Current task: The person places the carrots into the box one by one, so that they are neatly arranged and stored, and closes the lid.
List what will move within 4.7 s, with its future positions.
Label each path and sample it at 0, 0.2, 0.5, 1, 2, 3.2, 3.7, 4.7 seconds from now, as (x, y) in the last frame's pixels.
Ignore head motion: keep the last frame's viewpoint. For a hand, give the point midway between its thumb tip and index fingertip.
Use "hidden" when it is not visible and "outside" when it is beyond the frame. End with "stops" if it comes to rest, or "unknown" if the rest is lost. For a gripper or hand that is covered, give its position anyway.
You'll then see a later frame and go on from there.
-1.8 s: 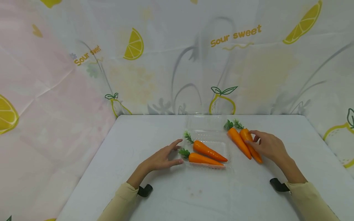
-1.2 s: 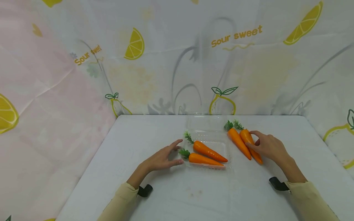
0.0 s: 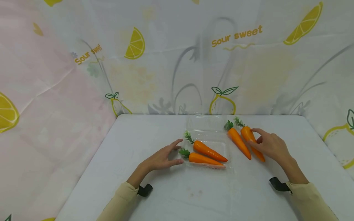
orange carrot with feathery leaves: (252, 142) (252, 141) (251, 139) (246, 137) (234, 134) (221, 136) (216, 139) (212, 144)
right hand: (248, 138) (247, 137) (246, 136) (243, 133) (232, 131) (216, 133) (211, 136) (206, 143)

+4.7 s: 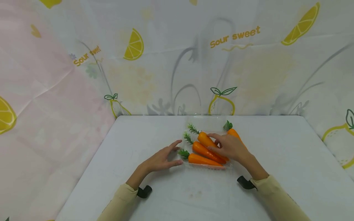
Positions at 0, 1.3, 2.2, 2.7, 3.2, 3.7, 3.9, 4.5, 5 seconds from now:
orange carrot with broad leaves: (235, 134) (235, 134) (235, 134) (235, 134) (235, 134) (235, 134) (235, 134) (235, 134) (239, 141)
right hand: (206, 143) (204, 147) (211, 143) (218, 139) (224, 136) (229, 136) (230, 136) (232, 137) (233, 138)

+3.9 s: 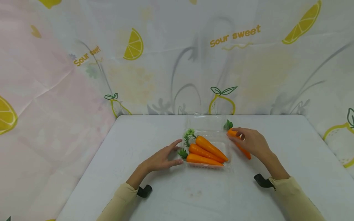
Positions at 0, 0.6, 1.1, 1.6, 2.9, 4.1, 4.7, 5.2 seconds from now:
right hand: (230, 136) (232, 136) (233, 138) (234, 140) (237, 141) (239, 138) (240, 135) (237, 133)

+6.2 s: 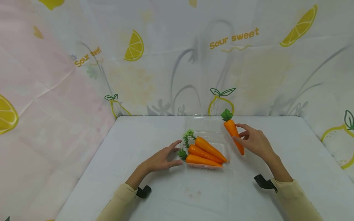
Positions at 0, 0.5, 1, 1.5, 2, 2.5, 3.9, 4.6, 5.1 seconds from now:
orange carrot with broad leaves: (234, 135) (231, 134) (227, 134) (224, 135) (221, 136) (218, 137) (210, 146) (207, 150) (206, 153)
right hand: (232, 132) (229, 132) (225, 132) (223, 133) (219, 135) (217, 136) (209, 145) (205, 151) (204, 154)

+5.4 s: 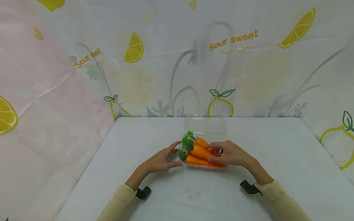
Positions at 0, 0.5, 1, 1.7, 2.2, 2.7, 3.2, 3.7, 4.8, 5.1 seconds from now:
right hand: (204, 156) (204, 156) (205, 154) (216, 134) (219, 126) (222, 124) (223, 127) (222, 128) (224, 123) (225, 126)

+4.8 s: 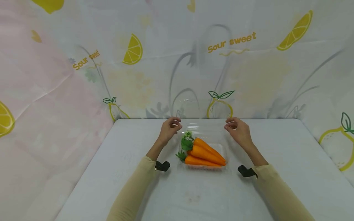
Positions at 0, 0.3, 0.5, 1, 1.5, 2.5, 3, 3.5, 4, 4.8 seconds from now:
clear plastic box with hinged lid: (203, 142) (203, 143) (203, 145) (203, 149) (203, 150) (204, 151) (203, 151) (203, 151) (204, 151) hidden
left hand: (178, 124) (177, 126) (177, 129) (175, 136) (172, 146) (173, 152) (174, 154) (175, 160) (178, 164) unknown
right hand: (224, 125) (225, 128) (225, 131) (227, 137) (228, 145) (227, 154) stops

